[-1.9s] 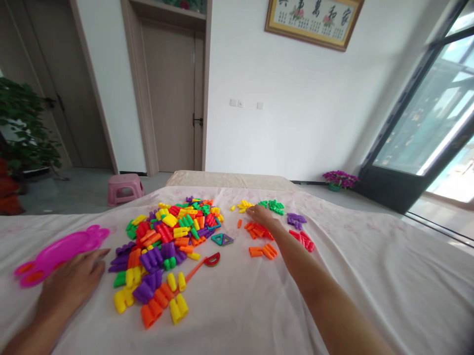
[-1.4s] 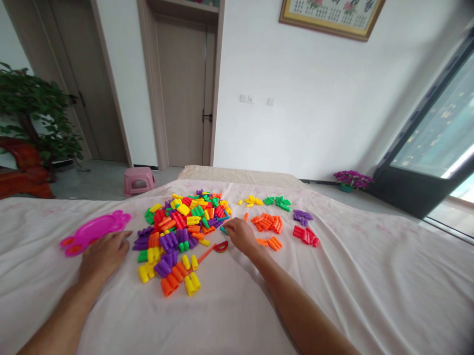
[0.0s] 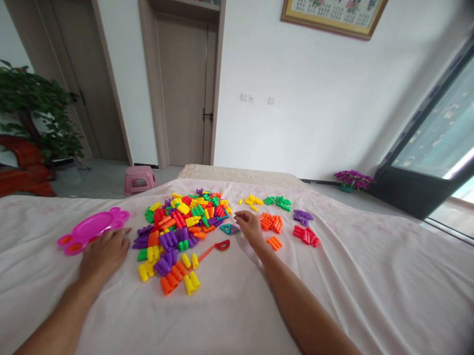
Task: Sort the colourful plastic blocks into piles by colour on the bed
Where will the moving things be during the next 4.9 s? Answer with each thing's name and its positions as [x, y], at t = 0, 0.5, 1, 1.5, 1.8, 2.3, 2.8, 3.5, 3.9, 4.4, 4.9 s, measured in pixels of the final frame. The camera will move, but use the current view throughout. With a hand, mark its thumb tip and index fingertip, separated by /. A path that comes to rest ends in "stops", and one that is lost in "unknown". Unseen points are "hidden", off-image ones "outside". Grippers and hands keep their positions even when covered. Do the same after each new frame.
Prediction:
small yellow block: [195, 260] [194, 258] [240, 207] hidden hidden hidden hidden hidden hidden hidden hidden
small yellow block: [186, 260] [186, 260] [186, 260] [186, 260] [184, 260] [219, 220] [236, 210] [236, 210] [236, 210] [236, 210] hidden
yellow double block: [192, 283] [192, 283] [192, 283] [192, 283] [192, 283] [192, 283] [192, 283] [196, 268] [217, 233] [236, 218] [251, 207]
left hand: [126, 238]/[128, 230] [124, 235]/[128, 228] [130, 233]/[134, 227] [131, 233]/[134, 226] [130, 233]/[135, 226] [134, 233]/[138, 227] [141, 230]/[146, 224] [144, 225]/[148, 222] [143, 225]/[148, 223] [144, 226]/[148, 224] [144, 227]/[148, 228]
right hand: [236, 218]/[234, 215] [191, 269]/[191, 256] [240, 212]/[239, 211] [217, 235]/[214, 235] [188, 268]/[192, 261] [222, 223]/[223, 226] [230, 219]/[232, 215] [196, 281]/[194, 272] [214, 235]/[214, 237] [243, 213]/[246, 206] [235, 222]/[236, 211]

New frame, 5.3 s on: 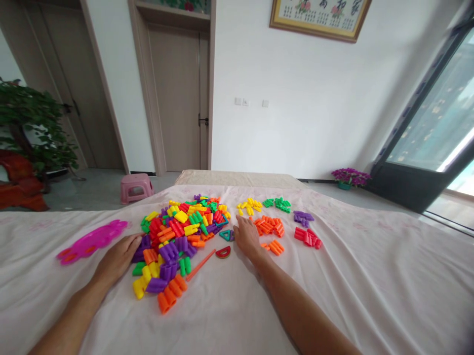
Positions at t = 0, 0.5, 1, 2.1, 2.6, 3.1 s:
right hand: [235, 227]/[235, 218] [213, 242]/[206, 237] [209, 244]/[213, 239] [265, 216]/[260, 213] [218, 253]/[216, 238] [229, 230]/[223, 223]

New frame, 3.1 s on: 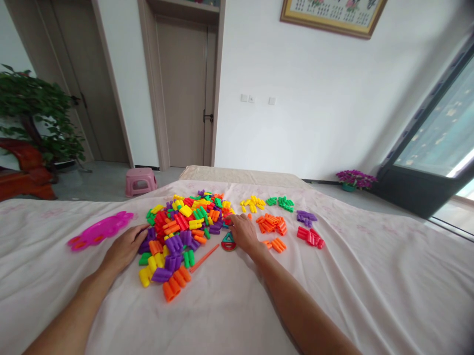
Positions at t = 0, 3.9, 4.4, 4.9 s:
teal square magnetic tile: hidden [248, 240] [147, 230] [84, 264]
left hand: [147, 230]/[150, 226] [243, 239]/[242, 235] [153, 218]/[153, 220] [144, 230]/[142, 237]
right hand: [232, 226]/[226, 220] [254, 218]/[244, 220] [238, 222]/[233, 226] [235, 222]/[232, 228]

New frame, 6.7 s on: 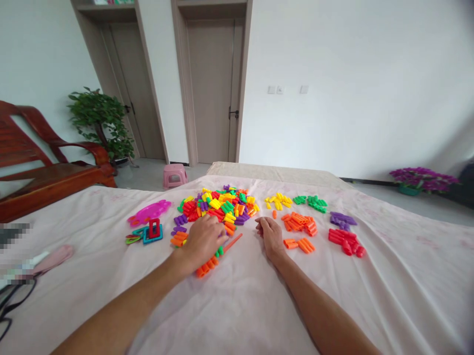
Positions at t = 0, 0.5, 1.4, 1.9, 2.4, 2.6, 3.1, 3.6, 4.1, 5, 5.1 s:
orange plastic stick: [233, 242] [236, 224] hidden hidden [138, 227] stops
left hand: [225, 234]/[222, 237] [229, 229]/[230, 232] [214, 210]/[208, 200] [217, 216]/[217, 218] [210, 215]/[208, 213] [205, 220]/[206, 217] [205, 221]/[207, 215] [216, 204]/[215, 203] [210, 215]/[213, 212] [223, 208]/[226, 204] [223, 209]/[225, 205]
right hand: [260, 218]/[255, 222] [260, 217]/[256, 222] [257, 218]/[252, 220] [250, 224]/[246, 219] stops

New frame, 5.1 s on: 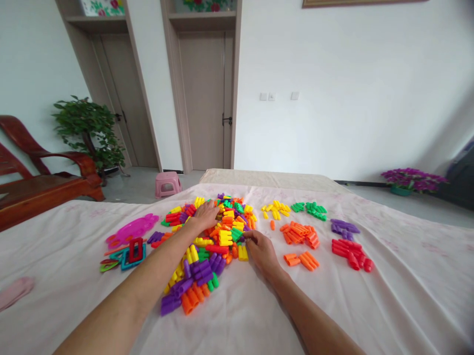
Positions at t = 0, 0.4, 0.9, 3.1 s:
yellow square magnetic tile: hidden [207, 208] [171, 209] [168, 208]
left hand: [217, 221]/[219, 216] [211, 209]/[205, 213] [177, 201]/[170, 210] [174, 215]/[169, 216]

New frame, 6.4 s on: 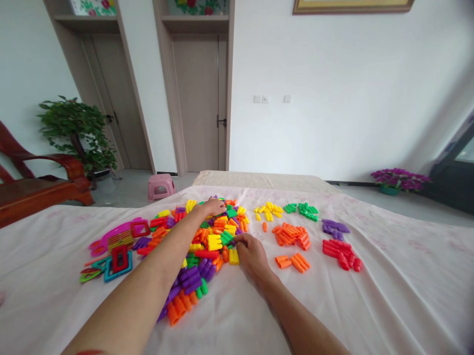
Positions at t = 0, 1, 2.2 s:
blue square magnetic tile: [219, 209] hidden [81, 258]
left hand: [231, 209]/[231, 203] [112, 237]/[119, 234] [197, 220]/[202, 215]
right hand: [240, 245]/[232, 241] [241, 244]/[232, 239] [220, 264]/[228, 228]

